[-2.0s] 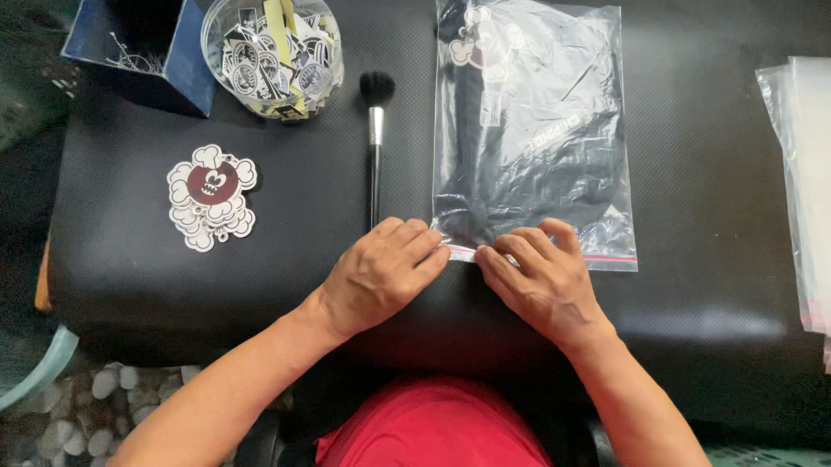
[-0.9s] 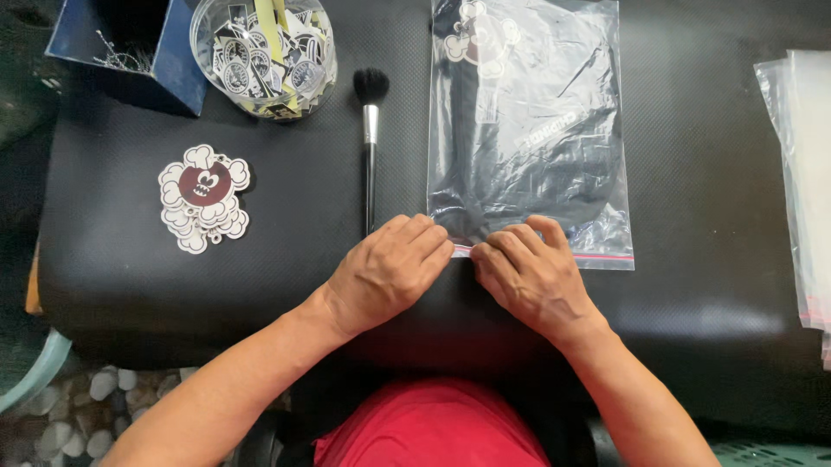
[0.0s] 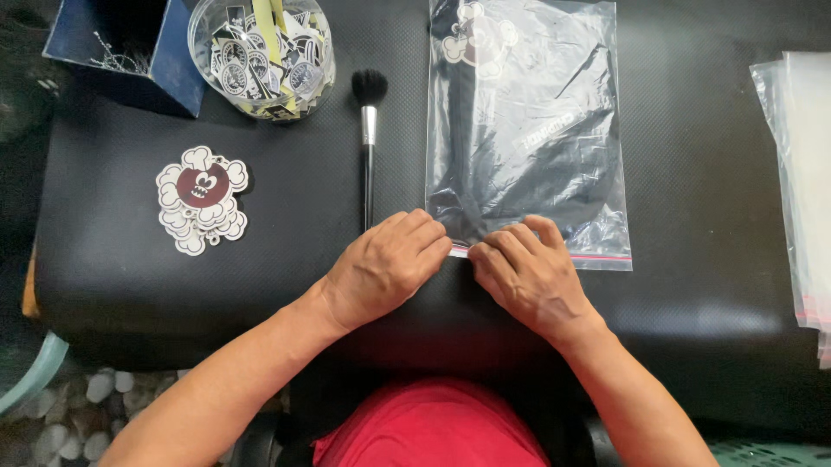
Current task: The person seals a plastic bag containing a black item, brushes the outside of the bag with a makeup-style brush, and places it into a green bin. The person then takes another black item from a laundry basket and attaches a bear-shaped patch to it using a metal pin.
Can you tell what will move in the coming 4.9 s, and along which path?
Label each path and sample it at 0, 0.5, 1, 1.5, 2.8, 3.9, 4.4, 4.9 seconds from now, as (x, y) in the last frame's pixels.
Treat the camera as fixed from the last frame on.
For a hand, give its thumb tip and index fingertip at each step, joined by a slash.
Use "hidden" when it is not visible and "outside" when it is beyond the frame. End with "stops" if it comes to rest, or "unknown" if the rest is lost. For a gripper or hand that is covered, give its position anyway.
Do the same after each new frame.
left hand: (447, 246)/(440, 249) (454, 252)/(444, 243) (460, 246)/(456, 248) (460, 244)/(453, 246) (469, 242)/(461, 255) (461, 239)/(455, 249) (465, 247)/(462, 253) (495, 257)/(485, 257)
right hand: (476, 249)/(482, 251) (481, 252)/(482, 251) (487, 253)/(480, 250) (491, 247)/(497, 252) (520, 247)/(521, 248) (531, 251)/(531, 251) (541, 253)/(537, 255) (540, 254)/(542, 258)

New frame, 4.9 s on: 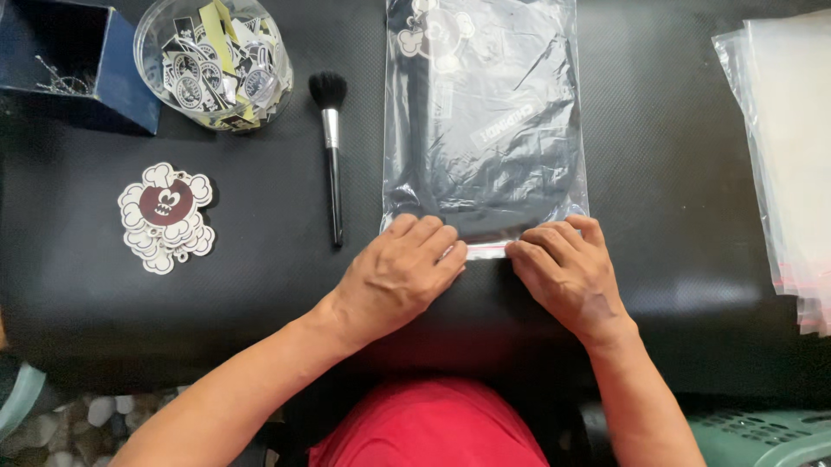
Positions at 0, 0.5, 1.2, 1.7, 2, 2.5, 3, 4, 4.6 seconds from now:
left hand: (463, 252)/(454, 253) (478, 249)/(458, 256) (483, 242)/(469, 246) (490, 255)/(477, 248) (477, 245)/(468, 251) (472, 243)/(468, 250) (469, 235)/(464, 244) (496, 242)/(477, 252) (489, 235)/(475, 249)

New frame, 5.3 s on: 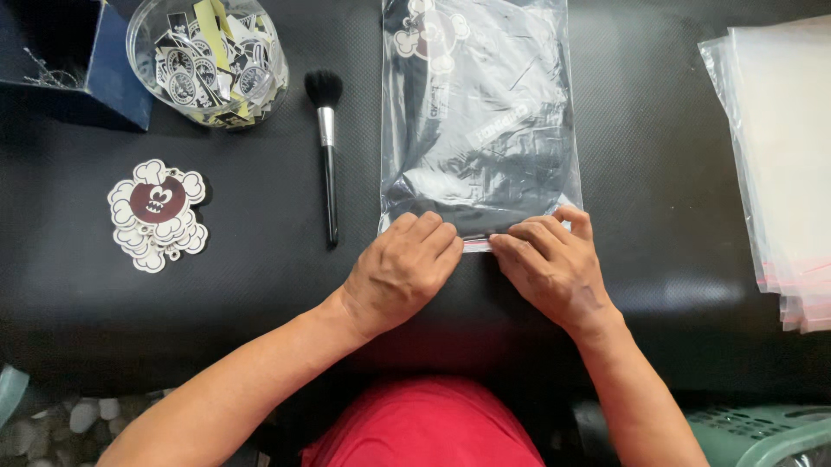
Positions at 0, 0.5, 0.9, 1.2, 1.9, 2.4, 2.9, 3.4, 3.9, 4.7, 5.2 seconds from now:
left hand: (454, 238)/(450, 249) (451, 240)/(450, 248) (452, 240)/(452, 247) (447, 239)/(449, 245) (441, 236)/(436, 247) (433, 243)/(431, 247) (410, 243)/(407, 247) (400, 243)/(402, 243) (397, 244)/(388, 250) (395, 245)/(385, 246) (403, 243)/(395, 248)
right hand: (501, 238)/(496, 239) (484, 240)/(481, 243) (484, 239)/(483, 242) (480, 240)/(484, 243) (480, 240)/(483, 245) (478, 242)/(483, 247) (478, 239)/(482, 246) (477, 240)/(482, 245) (479, 242)/(481, 248) (425, 248)/(430, 251) (434, 247)/(430, 248)

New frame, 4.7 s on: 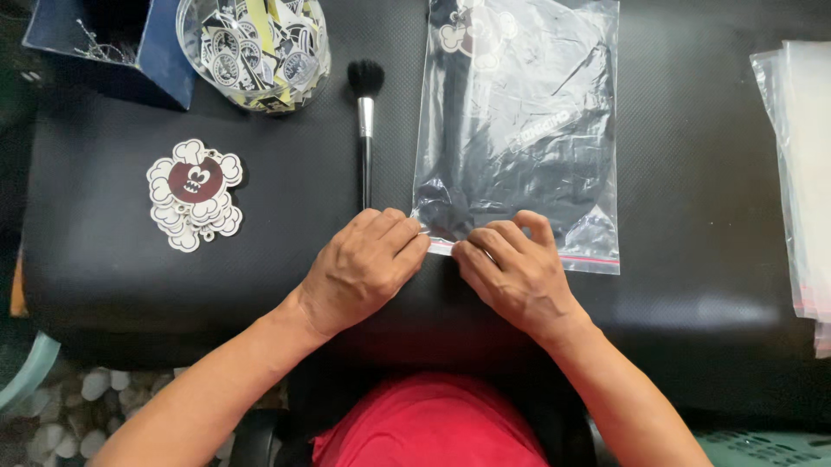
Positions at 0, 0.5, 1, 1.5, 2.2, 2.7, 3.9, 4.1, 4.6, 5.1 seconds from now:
left hand: (430, 243)/(418, 242) (440, 241)/(429, 245) (435, 241)/(438, 243) (430, 241)/(430, 244) (435, 254)/(434, 256) (434, 258)/(432, 259) (432, 262)/(431, 262) (431, 269)/(429, 261) (423, 267)/(432, 265) (423, 281)/(433, 274)
right hand: (459, 247)/(463, 250) (468, 247)/(463, 247) (468, 246)/(466, 245) (473, 244)/(476, 251) (488, 250)/(495, 256) (509, 256)/(509, 259) (536, 263)/(536, 266) (561, 275)/(565, 258) (587, 274)/(581, 274) (582, 283)/(587, 278)

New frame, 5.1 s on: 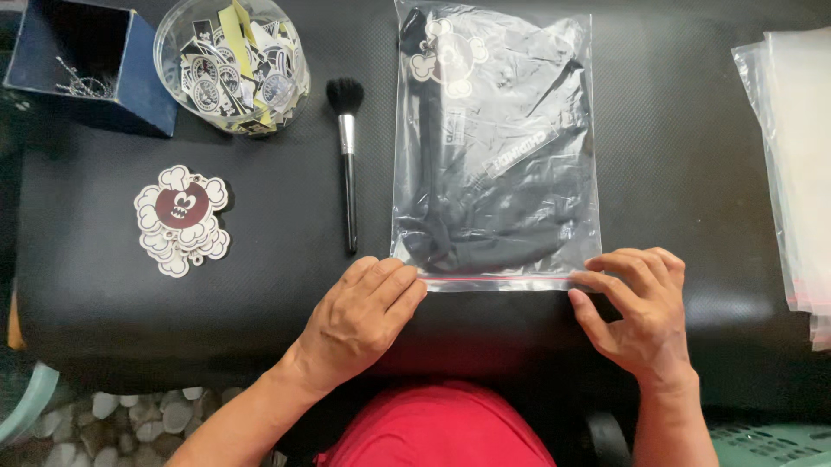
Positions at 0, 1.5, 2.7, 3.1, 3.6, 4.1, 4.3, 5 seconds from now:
clear zip bag containing a black garment: (495, 149) (493, 153) (489, 154) (488, 153) (490, 153) (490, 154) (490, 154) (501, 115)
left hand: (412, 294)/(421, 286) (402, 288)/(397, 261) (412, 273)/(411, 273) (412, 273)/(412, 272) (428, 273)/(423, 276) (425, 275)/(426, 271) (425, 276)/(426, 273) (444, 227)/(442, 229)
right hand: (572, 287)/(577, 281) (457, 271)/(457, 274) (457, 273)/(455, 278) (450, 272)/(456, 276) (457, 275)/(458, 274) (454, 273)/(457, 274) (452, 273)/(458, 275) (472, 225)/(476, 223)

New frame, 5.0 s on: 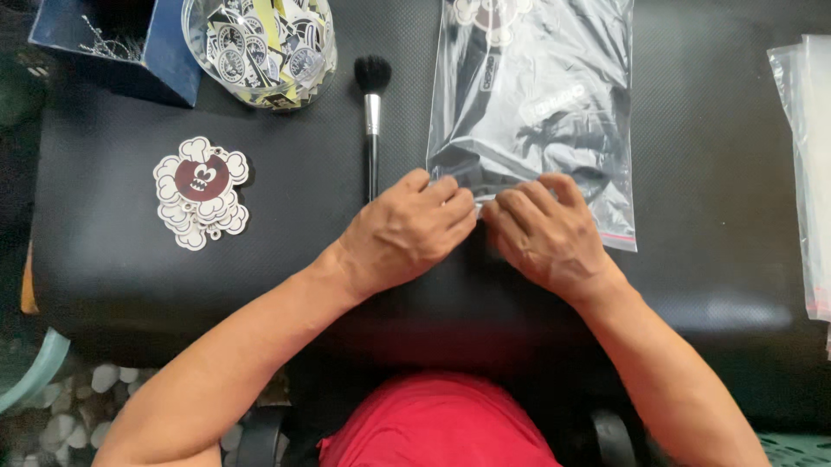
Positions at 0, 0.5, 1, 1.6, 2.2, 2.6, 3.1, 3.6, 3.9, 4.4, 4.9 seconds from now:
clear zip bag containing a black garment: (534, 101) (538, 85) stops
left hand: (468, 213)/(464, 216) (462, 191)/(452, 198) (469, 195)/(463, 204) (469, 196)/(456, 203) (479, 198)/(474, 205) (476, 194)/(473, 203) stops

